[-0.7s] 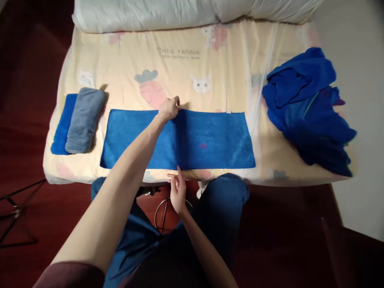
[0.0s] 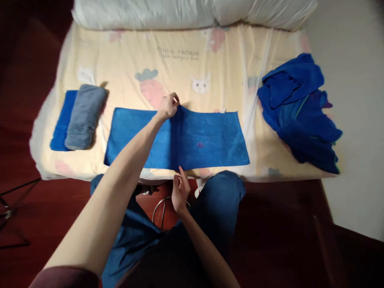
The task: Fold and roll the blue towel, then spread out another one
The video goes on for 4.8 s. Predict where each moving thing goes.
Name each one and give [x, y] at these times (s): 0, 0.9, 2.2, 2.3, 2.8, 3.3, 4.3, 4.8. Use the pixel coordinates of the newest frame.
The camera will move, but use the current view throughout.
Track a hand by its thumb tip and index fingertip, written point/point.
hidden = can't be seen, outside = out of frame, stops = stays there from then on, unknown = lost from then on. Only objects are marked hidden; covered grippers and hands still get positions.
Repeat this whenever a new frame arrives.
blue microfiber towel: [177, 138] hidden outside [141, 240] [161, 123] [169, 140] [171, 139] [172, 137]

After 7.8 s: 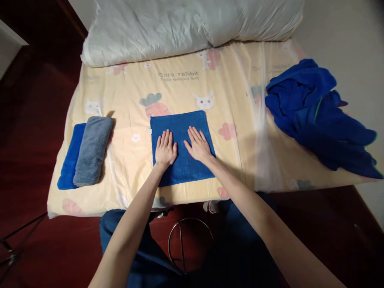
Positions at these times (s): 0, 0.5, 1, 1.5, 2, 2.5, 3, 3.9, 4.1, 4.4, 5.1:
blue microfiber towel: [181, 148] [181, 148] [181, 148] [181, 148] [181, 148] [181, 148] [181, 161] stops
left hand: [176, 145]/[172, 133] [179, 159]/[177, 146] [184, 172]/[183, 158] [162, 192]/[159, 177] [153, 199]/[151, 182] [159, 183]/[157, 178] [157, 212]/[156, 196] [152, 207]/[160, 197] [150, 206]/[159, 195] [147, 206]/[158, 195] [152, 196]/[151, 202]
right hand: [185, 143]/[186, 130] [180, 157]/[178, 145] [185, 166]/[183, 153] [210, 178]/[210, 163] [224, 184]/[223, 173] [216, 173]/[212, 169] [213, 201]/[211, 185] [218, 196]/[209, 188] [220, 196]/[209, 188] [220, 197]/[209, 188] [219, 190]/[221, 194]

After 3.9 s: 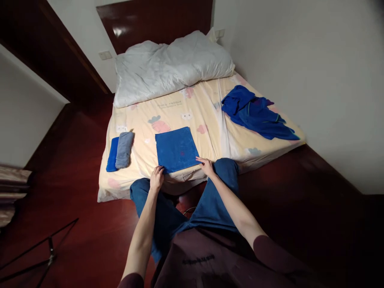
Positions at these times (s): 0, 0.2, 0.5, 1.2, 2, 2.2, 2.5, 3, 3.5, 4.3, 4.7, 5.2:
left hand: [162, 174]/[166, 169] [161, 173]/[165, 168] [159, 176]/[165, 169] [161, 169]/[161, 173] [160, 167]/[161, 166] [160, 167]/[161, 167] [161, 167]/[161, 168] [164, 171]/[162, 164] [171, 174]/[170, 165] [164, 174]/[168, 166] [161, 178]/[167, 170] [160, 172]/[163, 168]
right hand: [201, 164]/[194, 160] [202, 164]/[195, 160] [203, 165]/[195, 160] [199, 158]/[202, 162] [200, 156]/[200, 160] [199, 156]/[199, 159] [198, 156]/[198, 158] [199, 161]/[197, 155] [191, 169]/[187, 160] [202, 162]/[192, 160] [202, 167]/[193, 166] [199, 163]/[196, 160]

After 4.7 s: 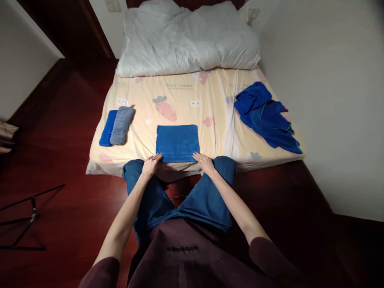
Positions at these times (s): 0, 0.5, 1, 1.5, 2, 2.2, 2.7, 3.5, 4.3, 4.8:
left hand: [156, 162]/[163, 155] [157, 156]/[159, 153] [157, 154]/[157, 152] [158, 152]/[158, 151] [164, 160]/[168, 154] [165, 161]/[169, 155] [161, 160]/[165, 151] [158, 160]/[164, 152] [158, 158]/[160, 152] [159, 154]/[157, 150]
right hand: [200, 160]/[191, 156] [199, 155]/[195, 152] [198, 151]/[198, 151] [198, 150]/[198, 150] [198, 153]/[196, 148] [194, 157]/[189, 152] [194, 157]/[189, 150] [198, 157]/[192, 151] [200, 154]/[197, 149] [199, 151]/[199, 149]

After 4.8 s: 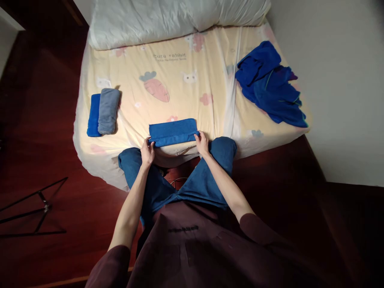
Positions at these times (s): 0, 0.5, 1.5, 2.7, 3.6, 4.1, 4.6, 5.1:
left hand: [153, 141]/[151, 137] [151, 140]/[150, 137] [160, 148]/[162, 139] [151, 147]/[158, 137] [152, 139]/[151, 135] [153, 139]/[152, 132] [162, 145]/[163, 135] [167, 147]/[165, 147]
right hand: [195, 134]/[195, 132] [195, 134]/[196, 133] [190, 141]/[186, 134] [196, 141]/[189, 134] [196, 134]/[197, 131] [197, 134]/[198, 125] [188, 142]/[186, 132] [189, 131]/[187, 127]

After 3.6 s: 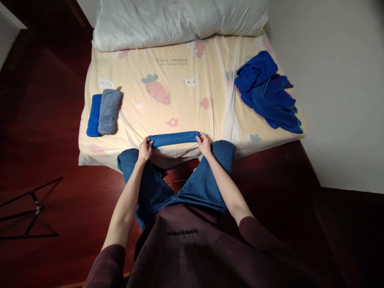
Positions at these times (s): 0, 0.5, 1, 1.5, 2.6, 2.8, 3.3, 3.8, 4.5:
blue microfiber towel: [174, 138] [175, 137] [175, 136] [173, 137] [149, 122] [127, 114] [102, 115] [109, 118] [113, 118]
left hand: [153, 140]/[152, 137] [154, 141]/[152, 134] [162, 146]/[163, 137] [167, 149]/[165, 149] [139, 116]/[139, 116] [115, 110]/[114, 103] [85, 112]/[90, 108] [89, 109]/[93, 107] [97, 109]/[100, 111]
right hand: [197, 136]/[197, 134] [197, 137]/[198, 128] [188, 144]/[186, 135] [189, 134]/[187, 130] [167, 135]/[166, 131] [138, 131]/[139, 123] [109, 130]/[112, 121] [115, 128]/[119, 122] [119, 130]/[121, 125]

